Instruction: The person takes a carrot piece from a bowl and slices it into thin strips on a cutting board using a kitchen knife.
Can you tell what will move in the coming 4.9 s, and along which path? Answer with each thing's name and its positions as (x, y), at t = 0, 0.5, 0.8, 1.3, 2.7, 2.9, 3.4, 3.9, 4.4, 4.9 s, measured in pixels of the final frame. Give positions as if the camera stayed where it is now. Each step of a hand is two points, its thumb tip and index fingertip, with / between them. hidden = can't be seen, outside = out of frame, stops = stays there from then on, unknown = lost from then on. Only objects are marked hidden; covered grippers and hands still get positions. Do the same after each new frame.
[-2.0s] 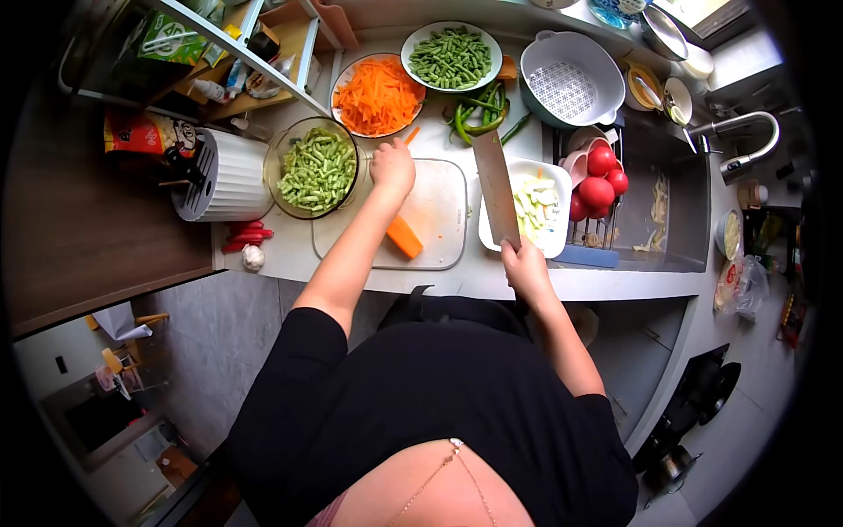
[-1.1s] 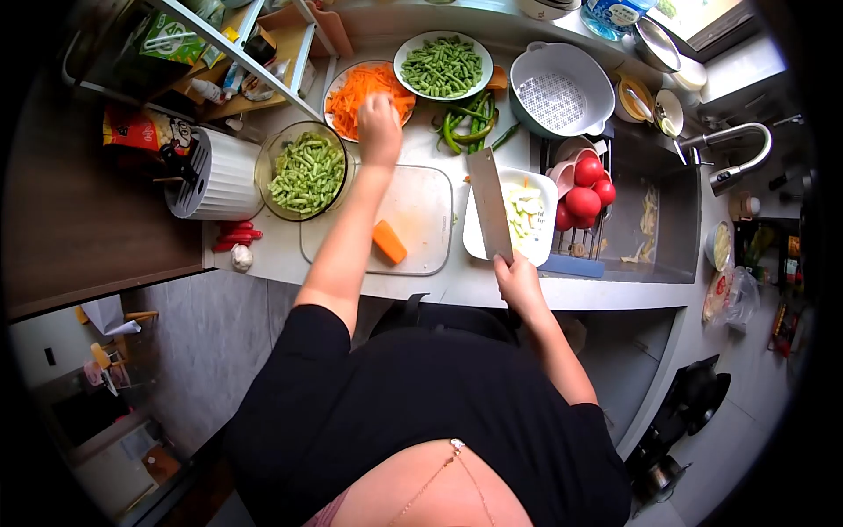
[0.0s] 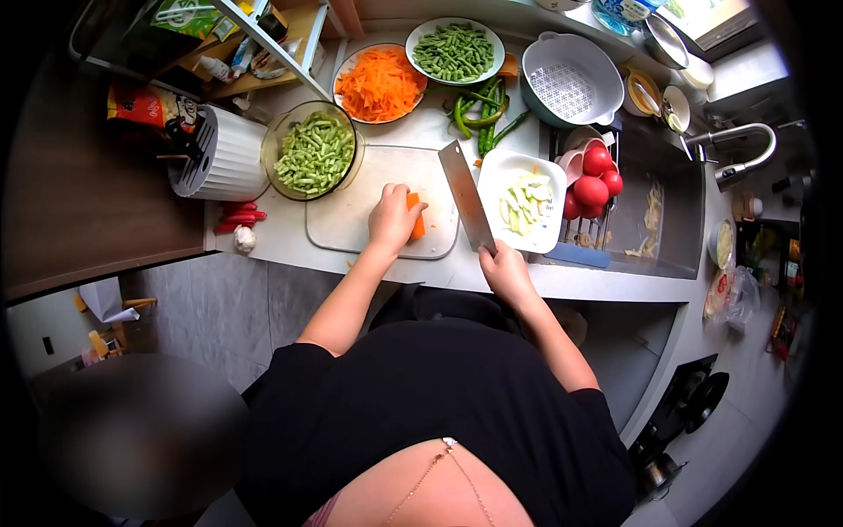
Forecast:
steel cleaver with black handle: (470, 207) (437, 207) (430, 208) (431, 207) (425, 204) (423, 200) (423, 205) (430, 217) (419, 195) (431, 221)
orange carrot chunk: (414, 216) (418, 212) (414, 210) (406, 208) (402, 209) stops
right hand: (482, 248)/(486, 253) (453, 247)/(459, 255) (445, 247)/(453, 256) (444, 249)/(450, 254) (437, 242)/(440, 242) (438, 235)/(442, 236) (437, 242)/(445, 250) (442, 255)/(448, 258) (430, 236)/(434, 239) (440, 256)/(445, 257)

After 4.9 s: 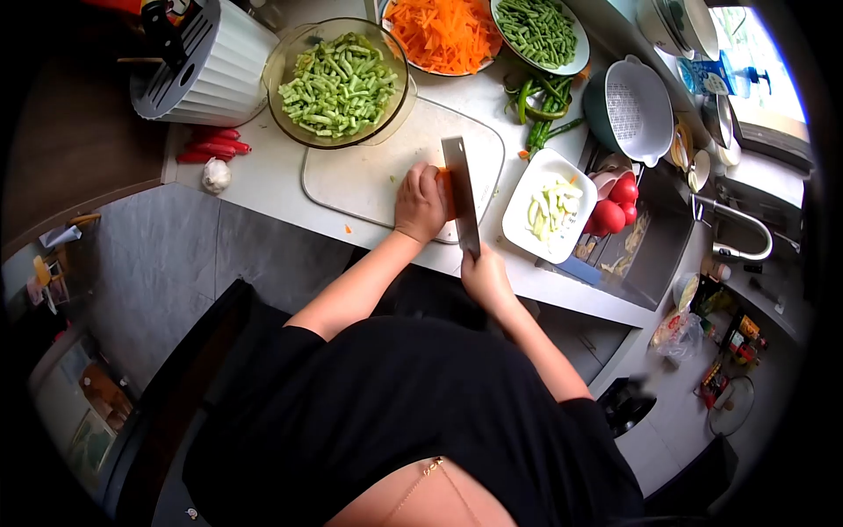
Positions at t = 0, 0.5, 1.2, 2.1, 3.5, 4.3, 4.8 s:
steel cleaver with black handle: (462, 206) (458, 199) (465, 191) (464, 188) (463, 207) (461, 201) (455, 178)
right hand: (466, 250)/(468, 249) (464, 242)/(466, 245) (472, 238)/(474, 246) (465, 238)/(465, 241) (467, 257)/(468, 259) (467, 251)/(467, 255) (461, 228)/(460, 231)

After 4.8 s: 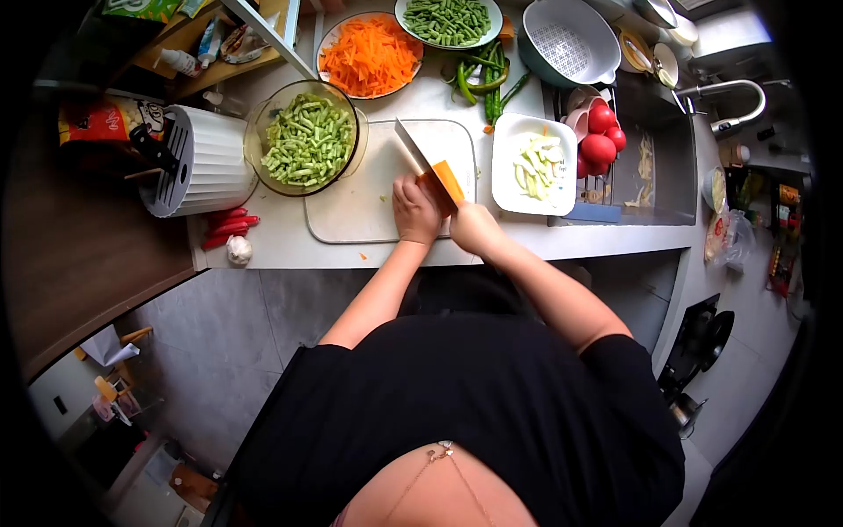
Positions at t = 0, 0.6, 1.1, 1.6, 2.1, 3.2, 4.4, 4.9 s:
steel cleaver with black handle: (432, 175) (439, 174) (473, 157) (461, 171) (456, 167) (444, 167) (446, 168) (441, 151)
orange carrot chunk: (432, 194) (434, 198) (414, 187) (373, 200) stops
left hand: (422, 185)/(414, 176) (423, 184)/(415, 177) (422, 200)/(408, 176) (437, 205)/(437, 182) stops
right hand: (454, 216)/(457, 219) (458, 217)/(462, 224) (489, 199)/(492, 206) (482, 210)/(485, 211) (481, 200)/(489, 205) (468, 196)/(477, 200) (472, 195)/(482, 200) (466, 182)/(473, 188)

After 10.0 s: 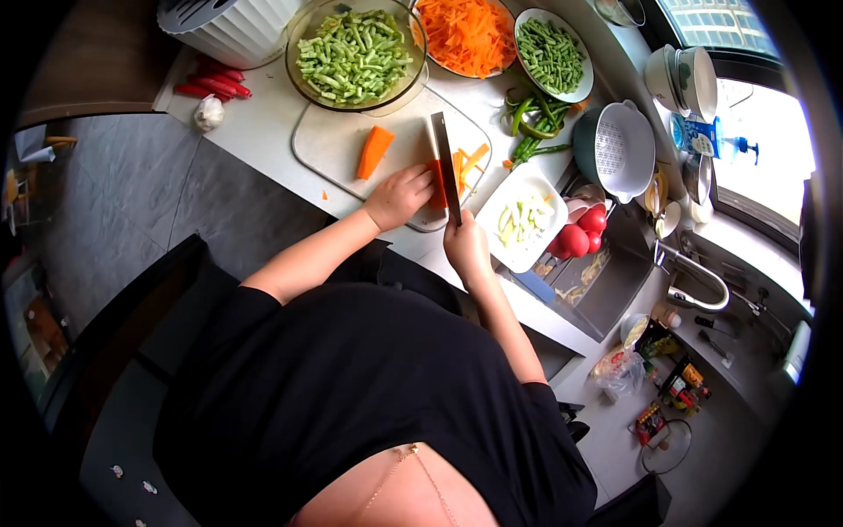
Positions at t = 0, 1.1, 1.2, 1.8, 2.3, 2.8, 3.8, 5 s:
steel cleaver with black handle: (448, 178) (455, 173) (449, 179) (443, 178) (444, 172) (445, 162) (438, 173) (508, 206)
left hand: (424, 194)/(437, 180) (424, 200)/(432, 186) (426, 199)/(435, 185) (423, 200)/(439, 184) (420, 203)/(433, 191) (424, 203)/(435, 193) (425, 203)/(434, 195) (461, 149)/(452, 148)
right hand: (451, 216)/(456, 224) (456, 215)/(461, 225) (452, 220)/(458, 230) (448, 219)/(453, 224) (447, 214)/(450, 223) (446, 203)/(447, 210) (439, 220)/(440, 228) (490, 252)/(485, 250)

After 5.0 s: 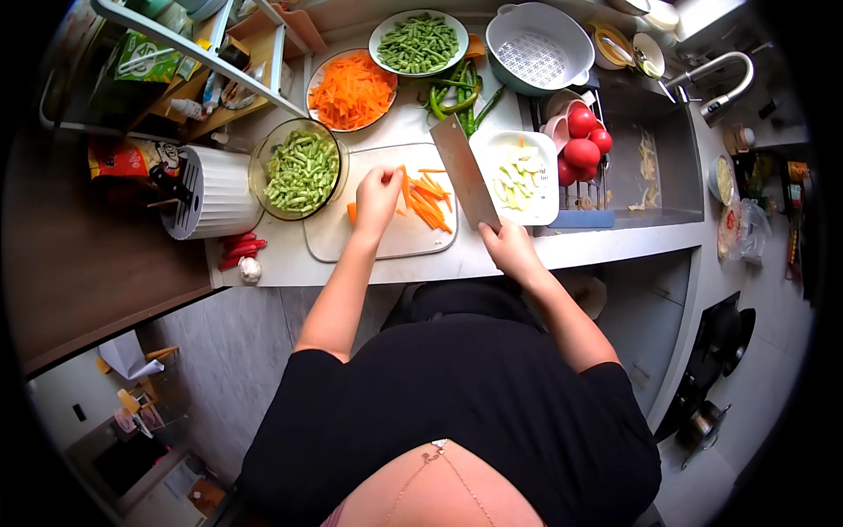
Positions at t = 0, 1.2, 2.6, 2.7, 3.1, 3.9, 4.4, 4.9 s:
steel cleaver with black handle: (469, 180) (409, 200) (421, 191) (430, 178) (440, 201) (376, 76) (383, 45) (451, 115)
bunch of cut carrot slices and strips: (425, 199) (419, 209) (421, 211) (421, 210) (422, 203) (359, 68) hidden hidden
left hand: (400, 173)/(398, 177) (407, 235)/(409, 226) (406, 219)/(399, 201) (405, 217)/(396, 198) (428, 201)/(404, 180) (364, 76)/(356, 55) (320, 56)/(320, 49) (354, 228)/(342, 214)
right hand: (482, 226)/(485, 227) (429, 232)/(439, 236) (453, 222)/(461, 224) (455, 213)/(464, 218) (452, 233)/(459, 242) (374, 118)/(382, 130) (391, 80)/(394, 89) (458, 159)/(460, 171)

